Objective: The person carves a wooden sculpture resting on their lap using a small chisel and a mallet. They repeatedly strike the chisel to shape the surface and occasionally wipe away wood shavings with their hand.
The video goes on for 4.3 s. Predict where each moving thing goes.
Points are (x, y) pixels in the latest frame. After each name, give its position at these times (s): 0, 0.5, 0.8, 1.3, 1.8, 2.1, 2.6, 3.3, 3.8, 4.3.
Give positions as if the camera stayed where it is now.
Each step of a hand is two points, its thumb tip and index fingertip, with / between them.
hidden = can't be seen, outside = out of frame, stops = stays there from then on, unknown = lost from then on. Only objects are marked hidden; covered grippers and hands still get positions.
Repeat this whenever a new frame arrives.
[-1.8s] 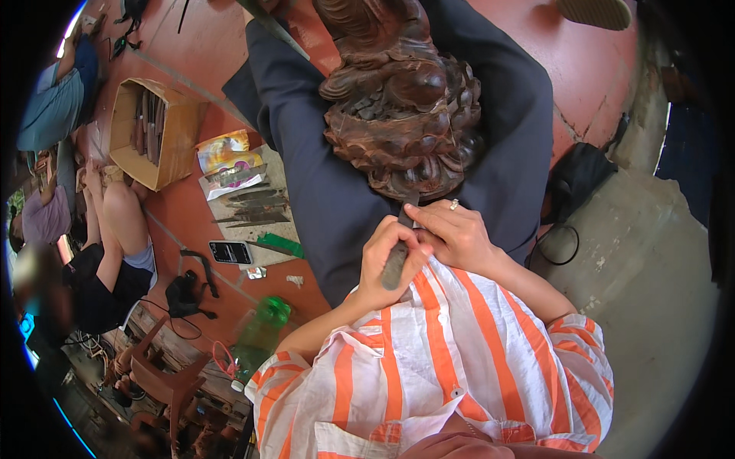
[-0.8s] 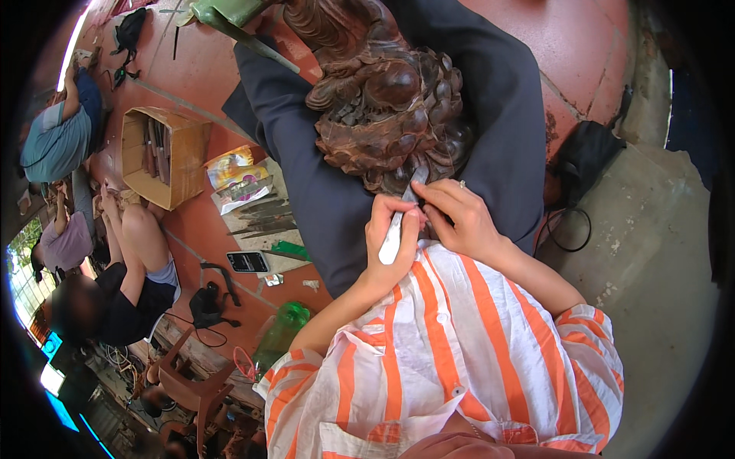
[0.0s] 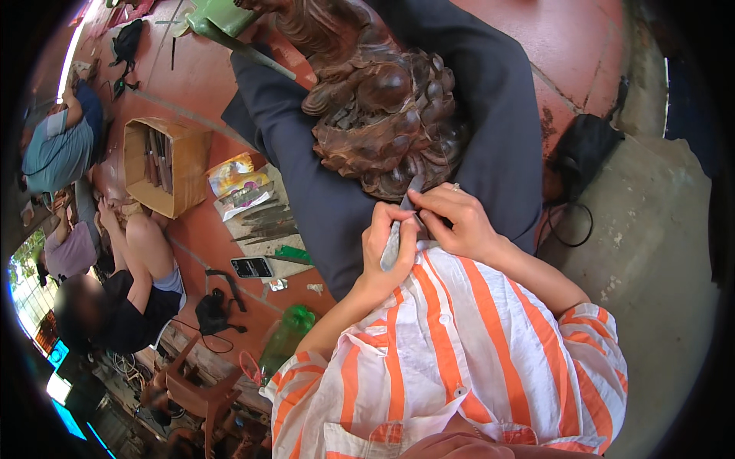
flat metal carving chisel: (400, 225) (396, 229) (393, 233) (381, 213) (371, 220) (375, 226) (383, 224) (375, 230) (374, 231) (367, 235)
left hand: (409, 220)/(405, 217) (405, 226)/(401, 220) (402, 226)/(398, 221) (393, 208)/(392, 205) (385, 213)/(384, 210) (386, 220)/(386, 217) (394, 216)/(391, 213) (386, 220)/(386, 218) (384, 222)/(383, 220) (376, 223)/(375, 220)
right hand: (429, 212)/(415, 192) (424, 212)/(410, 194) (422, 215)/(407, 197) (423, 216)/(407, 186) (416, 226)/(397, 191) (419, 228)/(399, 196) (425, 219)/(405, 190) (415, 229)/(394, 197) (413, 233)/(393, 197) (405, 235)/(385, 200)

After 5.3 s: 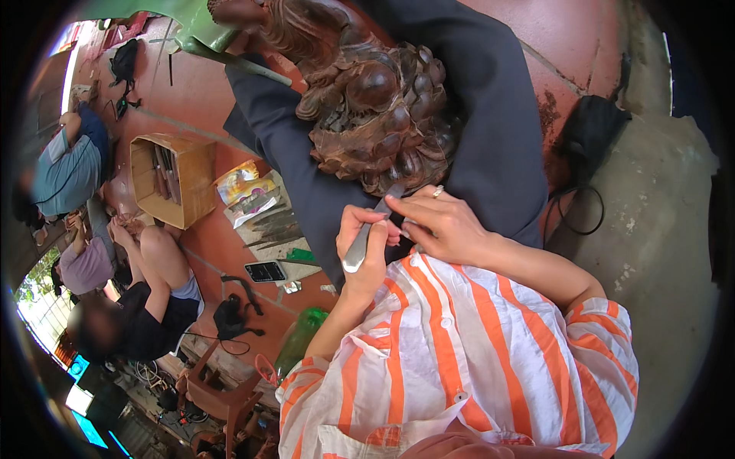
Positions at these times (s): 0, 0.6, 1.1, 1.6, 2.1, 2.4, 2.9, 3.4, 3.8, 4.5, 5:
flat metal carving chisel: (370, 229) (368, 227) (371, 231) (377, 228) (381, 222) (369, 236) (372, 228) (445, 212) (507, 199) (477, 153) (478, 148)
dark wooden Buddha sculpture: (372, 94) (372, 94) (372, 94) (372, 94) (372, 94) (372, 94) (372, 94) (372, 94) (372, 94) (391, 91) (393, 88)
left hand: (379, 219)/(377, 218) (379, 218)/(378, 216) (381, 222)/(380, 220) (387, 219)/(386, 216) (390, 214)/(389, 211) (378, 227)/(378, 225) (382, 221)/(383, 218) (403, 264)/(402, 252) (313, 120)/(276, 104) (338, 87)/(317, 74) (336, 84)/(315, 71)
right hand: (411, 226)/(391, 196) (411, 224)/(389, 195) (412, 229)/(390, 198) (423, 226)/(397, 196) (429, 219)/(405, 190) (412, 232)/(386, 200) (417, 228)/(393, 196) (413, 246)/(398, 233) (460, 184)/(462, 174) (435, 169)/(442, 158) (436, 165)/(441, 157)

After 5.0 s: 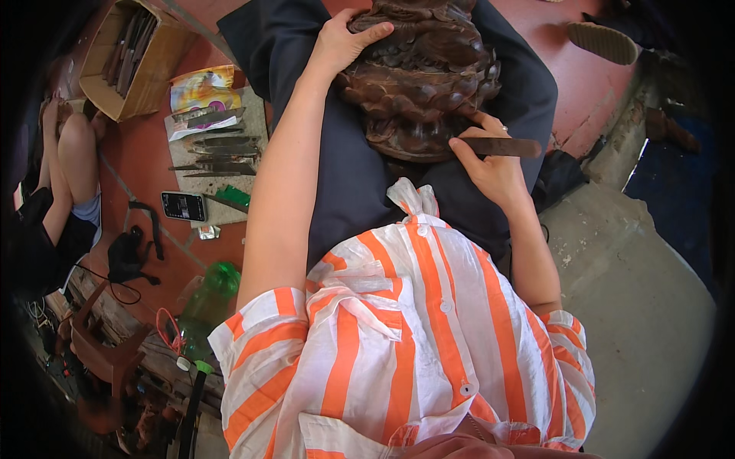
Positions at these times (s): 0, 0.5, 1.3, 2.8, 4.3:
flat metal carving chisel: (497, 147) (479, 145) (483, 129) (483, 157) (481, 155)

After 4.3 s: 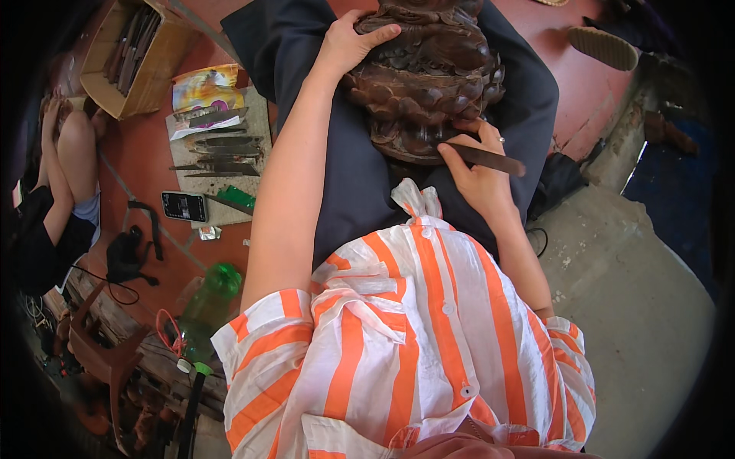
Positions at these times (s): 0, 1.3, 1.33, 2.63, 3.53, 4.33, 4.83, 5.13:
flat metal carving chisel: (485, 158) (496, 151) (496, 151) (489, 151) (493, 146) (489, 147) (505, 159) (490, 154)
right hand: (446, 148)/(452, 145) (455, 143)/(457, 141) (453, 144)/(456, 141) (446, 149)/(450, 143) (447, 145)/(453, 138) (445, 146)/(450, 140) (463, 151)/(466, 146) (448, 151)/(455, 144)

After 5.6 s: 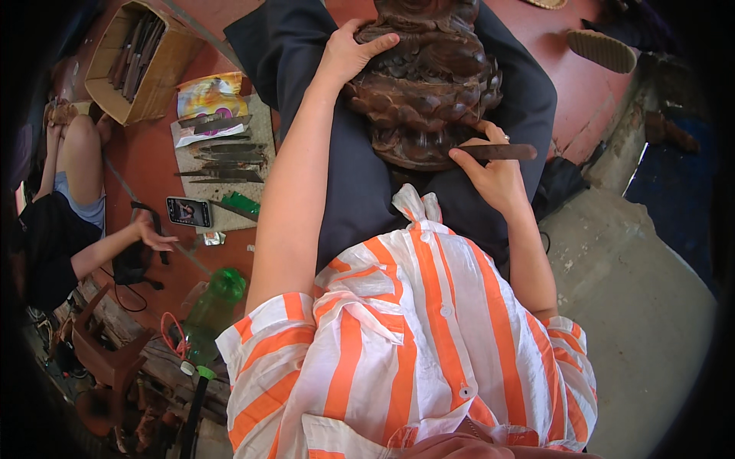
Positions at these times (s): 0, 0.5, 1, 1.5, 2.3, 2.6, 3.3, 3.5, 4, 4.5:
flat metal carving chisel: (494, 153) (485, 154) (501, 146) (492, 151) (486, 155) (490, 151) (497, 145) (496, 145) (558, 158) (501, 113)
left hand: (402, 41)/(371, 20) (401, 41)/(371, 20) (402, 42)/(370, 19) (402, 40)/(373, 21) (401, 40)/(372, 20) (402, 40)/(372, 19) (401, 41)/(371, 20) (401, 40)/(371, 20) (376, 31)/(355, 16) (484, 110)/(493, 64)
right hand: (453, 155)/(458, 147) (447, 154)/(454, 146) (455, 152)/(459, 145) (452, 154)/(457, 148) (451, 152)/(457, 145) (452, 152)/(459, 145) (458, 146)/(466, 142) (459, 145)/(467, 140) (529, 155)/(519, 149) (456, 145)/(463, 134)

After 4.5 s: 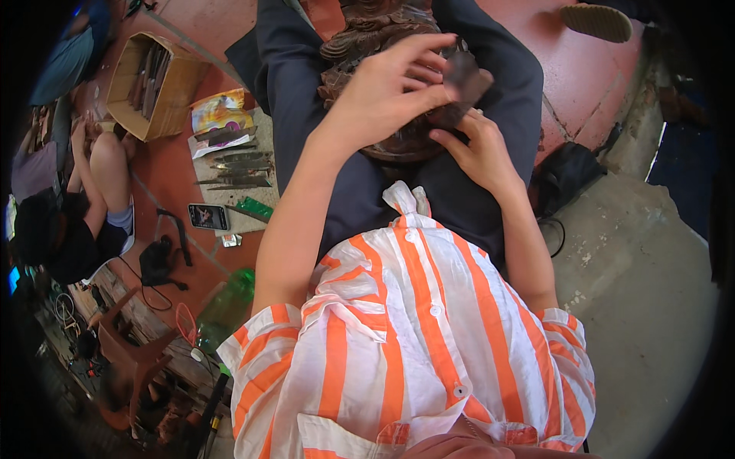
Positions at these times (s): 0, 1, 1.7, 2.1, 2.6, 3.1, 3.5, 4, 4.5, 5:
flat metal carving chisel: (465, 91) hidden (472, 80) (478, 85) (469, 81) (457, 81) (446, 77) (446, 77) (460, 80) (466, 77)
left hand: (444, 90)/(448, 43) (460, 89)/(447, 80) (469, 92)/(458, 81) (470, 93)/(460, 82) (467, 93)/(456, 82) (450, 84)/(438, 74) (446, 86)/(434, 79) (446, 87)/(434, 78) (457, 87)/(443, 77) (461, 89)/(452, 75)
right hand: (436, 133)/(443, 122) (427, 127)/(439, 120) (427, 127)/(437, 120) (426, 126)/(438, 120) (425, 132)/(435, 120) (423, 124)/(438, 115) (424, 124)/(437, 115) (425, 129)/(436, 119) (423, 122)/(437, 113) (432, 121)/(446, 113)

